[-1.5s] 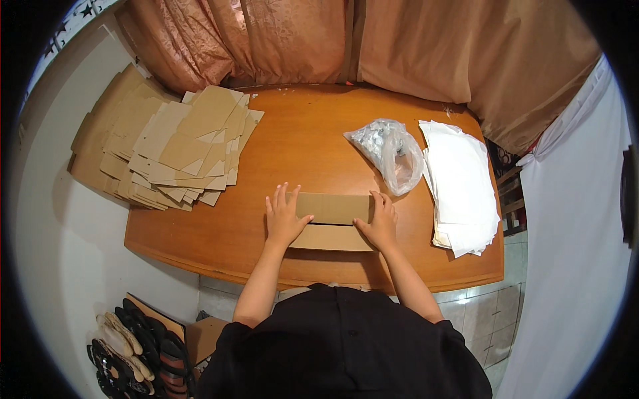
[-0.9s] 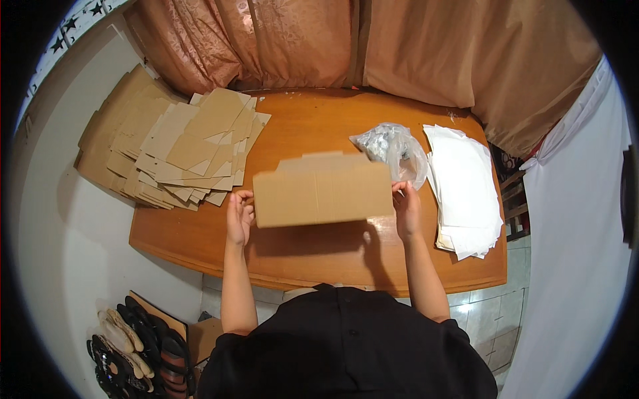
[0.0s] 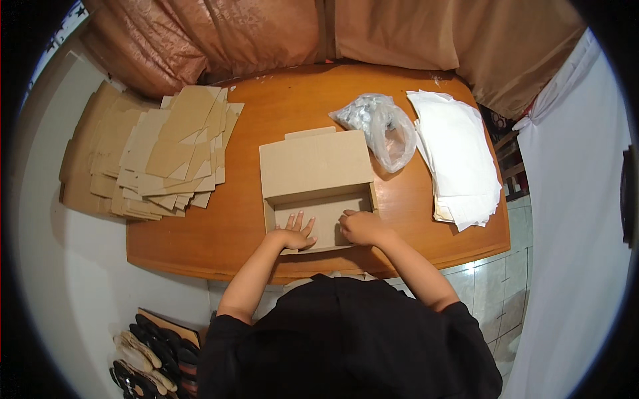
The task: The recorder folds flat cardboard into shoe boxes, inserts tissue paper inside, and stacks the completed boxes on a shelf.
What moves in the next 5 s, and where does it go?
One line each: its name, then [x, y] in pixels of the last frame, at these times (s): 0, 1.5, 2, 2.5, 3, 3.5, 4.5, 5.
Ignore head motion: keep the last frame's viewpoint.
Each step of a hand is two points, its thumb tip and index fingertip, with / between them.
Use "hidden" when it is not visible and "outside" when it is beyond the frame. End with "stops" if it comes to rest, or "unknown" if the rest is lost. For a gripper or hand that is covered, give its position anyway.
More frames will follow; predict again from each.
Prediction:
white tissue paper sheet: hidden [402, 197] [330, 189] [320, 199] [330, 221] [326, 219] [334, 212] [320, 218]
small silica gel packet: hidden hidden hidden hidden hidden hidden [401, 140] [327, 215]
left hand: [318, 241]/[314, 217] [378, 184]/[368, 182] [293, 203]/[287, 205] [338, 218]/[354, 207] [339, 228]/[355, 220] [314, 254]/[319, 234] [308, 214]/[309, 214] [299, 203]/[296, 195]
right hand: [344, 232]/[342, 215] [358, 246]/[356, 243] [358, 257]/[351, 240] [350, 260]/[347, 253] [367, 245]/[368, 236] [392, 153]/[391, 148] [400, 141]/[403, 141] [351, 185]/[364, 158]

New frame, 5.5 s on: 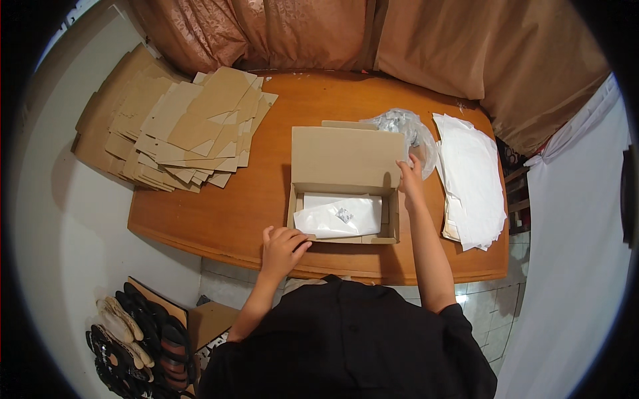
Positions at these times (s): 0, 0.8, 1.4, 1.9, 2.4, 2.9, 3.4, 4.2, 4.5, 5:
brown cardboard shoe box: [344, 187] [338, 209] [340, 204] [339, 207] [322, 217] [189, 320] hidden hidden hidden hidden
left hand: [309, 243]/[307, 236] [315, 233]/[288, 214] [311, 229]/[301, 219] [318, 238]/[313, 235] [317, 260]/[303, 240] [237, 371]/[201, 347] unknown
right hand: [398, 162]/[410, 155] [362, 243]/[395, 219] [366, 241]/[375, 227] [391, 203]/[405, 186] [360, 248]/[361, 230] [263, 358]/[236, 316] outside unknown

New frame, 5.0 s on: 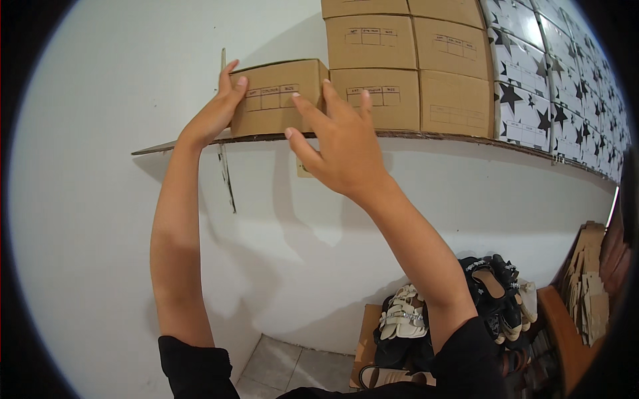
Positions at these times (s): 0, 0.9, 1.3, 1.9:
left hand: [245, 72]/[236, 64] [288, 315]/[295, 298] [420, 334]/[423, 331] [550, 391]/[557, 386]
right hand: [297, 133]/[304, 97] [429, 304]/[433, 289] [498, 385]/[507, 376] unknown

